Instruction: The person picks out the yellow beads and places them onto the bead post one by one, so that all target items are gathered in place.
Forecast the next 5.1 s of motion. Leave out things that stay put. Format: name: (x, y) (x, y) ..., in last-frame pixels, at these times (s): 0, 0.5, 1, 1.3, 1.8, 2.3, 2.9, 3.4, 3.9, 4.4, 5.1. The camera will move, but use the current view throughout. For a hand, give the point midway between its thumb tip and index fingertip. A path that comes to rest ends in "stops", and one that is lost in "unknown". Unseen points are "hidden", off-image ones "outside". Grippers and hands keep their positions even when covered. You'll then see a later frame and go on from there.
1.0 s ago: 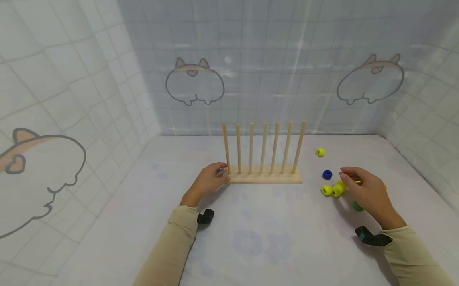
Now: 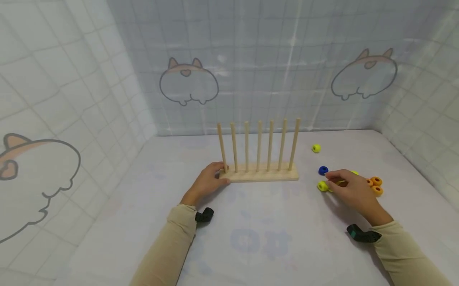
yellow bead: (323, 186) (323, 186) (321, 186) (321, 186) (321, 184) (319, 180) (320, 177) (322, 176) (323, 174) (323, 175) (319, 170)
right hand: (322, 180) (320, 183) (317, 186) (316, 188) (316, 186) (315, 182) (316, 177) (317, 175) (318, 175) (317, 175) (313, 170)

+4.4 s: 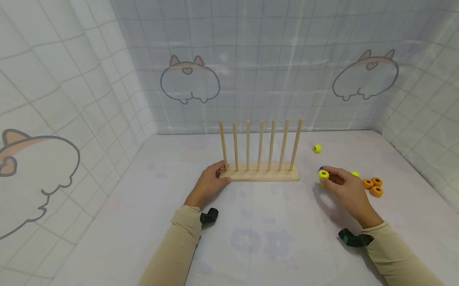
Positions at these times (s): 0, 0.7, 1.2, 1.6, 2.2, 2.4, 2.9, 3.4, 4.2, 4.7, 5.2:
yellow bead: (323, 175) (320, 171) (323, 158) (319, 153) (314, 145) (313, 142) (313, 139) (312, 134) (309, 121) (307, 115) (305, 114)
right hand: (318, 175) (314, 170) (317, 156) (313, 150) (308, 142) (307, 140) (306, 137) (306, 131) (304, 119) (301, 112) (299, 111)

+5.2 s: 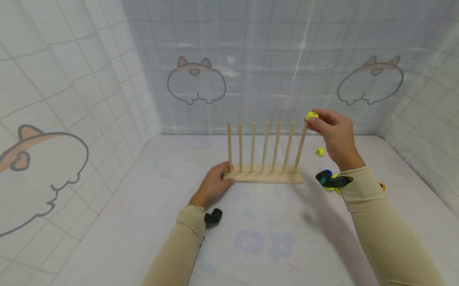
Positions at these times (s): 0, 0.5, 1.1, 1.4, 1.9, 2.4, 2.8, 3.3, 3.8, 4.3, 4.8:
yellow bead: (311, 117) (308, 118) (307, 119) (307, 120) (306, 124) (306, 124) (306, 124) (306, 126) (303, 131) (294, 171) (294, 171)
right hand: (305, 114) (302, 115) (300, 116) (300, 118) (300, 121) (299, 122) (299, 122) (299, 123) (299, 124) (300, 127) (308, 144)

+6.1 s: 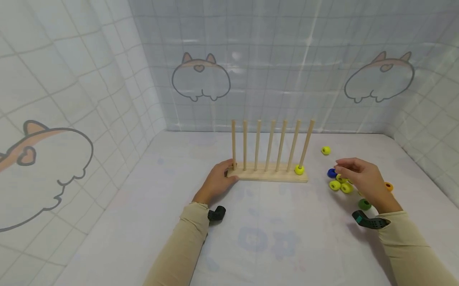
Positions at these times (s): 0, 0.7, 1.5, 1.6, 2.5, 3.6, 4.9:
yellow bead: (335, 185) (335, 185) (333, 185) (333, 185) (335, 175) (339, 169) (340, 166)
right hand: (333, 166) (332, 176) (329, 182) (329, 183) (333, 175) (337, 164) (334, 165)

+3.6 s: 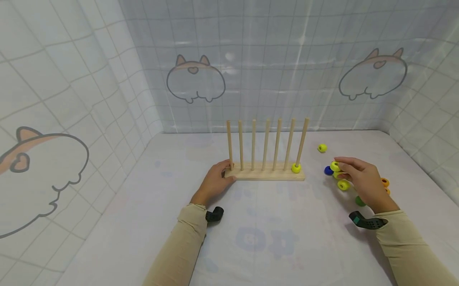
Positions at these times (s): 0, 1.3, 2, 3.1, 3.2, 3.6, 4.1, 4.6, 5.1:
yellow bead: (335, 166) (336, 163) (325, 161) (319, 141) (318, 139) (319, 132) (318, 126) (316, 120) (316, 117)
right hand: (333, 161) (330, 163) (320, 158) (312, 136) (312, 134) (313, 128) (311, 122) (310, 117) (310, 113)

